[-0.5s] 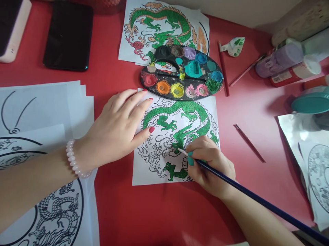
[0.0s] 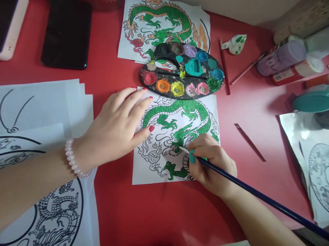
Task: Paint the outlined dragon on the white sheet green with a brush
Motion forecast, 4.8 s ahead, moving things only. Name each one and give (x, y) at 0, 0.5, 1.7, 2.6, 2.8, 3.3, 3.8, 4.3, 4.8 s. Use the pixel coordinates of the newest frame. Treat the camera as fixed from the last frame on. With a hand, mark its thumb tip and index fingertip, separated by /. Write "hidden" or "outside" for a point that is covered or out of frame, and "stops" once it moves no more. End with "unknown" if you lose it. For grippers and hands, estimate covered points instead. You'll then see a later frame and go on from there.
right hand: (190, 154)/(192, 159) (191, 154)/(194, 160) (195, 151)/(198, 157) (196, 157)/(201, 158) (194, 157)/(198, 160) (191, 156)/(195, 160) (190, 156)/(194, 160) (190, 156)/(194, 162) (189, 156)/(193, 162)

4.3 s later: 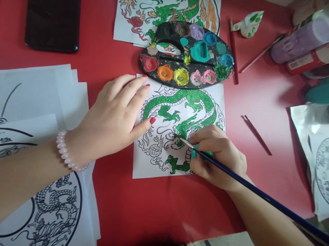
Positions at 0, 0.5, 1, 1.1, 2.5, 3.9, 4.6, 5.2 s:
right hand: (194, 150)/(199, 155) (192, 149)/(197, 156) (193, 150)/(200, 156) (194, 150)/(200, 156) (195, 150)/(203, 156) (200, 147)/(208, 153) (198, 149)/(207, 156) (196, 149)/(204, 157)

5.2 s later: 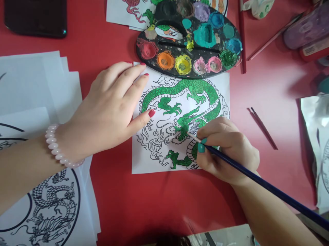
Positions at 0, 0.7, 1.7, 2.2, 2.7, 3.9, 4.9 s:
right hand: (199, 144)/(207, 151) (196, 142)/(202, 148) (194, 142)/(200, 148) (195, 139)/(201, 145) (195, 140)/(199, 146) (198, 138)/(203, 141) (203, 135)/(202, 142)

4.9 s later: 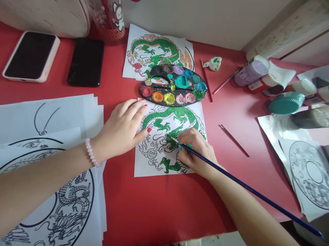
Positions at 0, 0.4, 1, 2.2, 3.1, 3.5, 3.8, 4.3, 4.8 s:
right hand: (185, 144)/(182, 147) (185, 145)/(181, 148) (185, 148)/(178, 151) stops

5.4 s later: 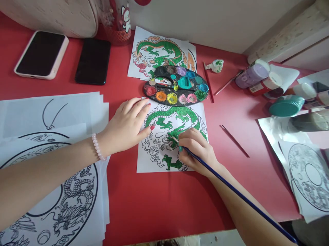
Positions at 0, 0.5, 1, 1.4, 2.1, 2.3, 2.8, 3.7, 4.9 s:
right hand: (184, 146)/(178, 148) (185, 146)/(180, 149) (186, 145)/(179, 145) (186, 145)/(181, 146) (187, 146)/(182, 148) (186, 147)/(182, 148) (187, 147)/(184, 149) (215, 99)/(218, 96) (178, 128)/(187, 129)

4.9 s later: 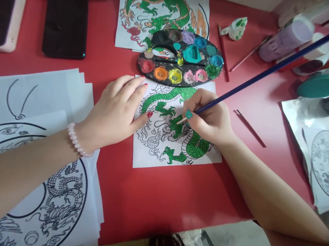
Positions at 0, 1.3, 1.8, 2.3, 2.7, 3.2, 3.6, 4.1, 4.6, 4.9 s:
right hand: (182, 114)/(194, 115) (187, 115)/(196, 117) (188, 142)/(195, 151) (182, 139)/(190, 151) stops

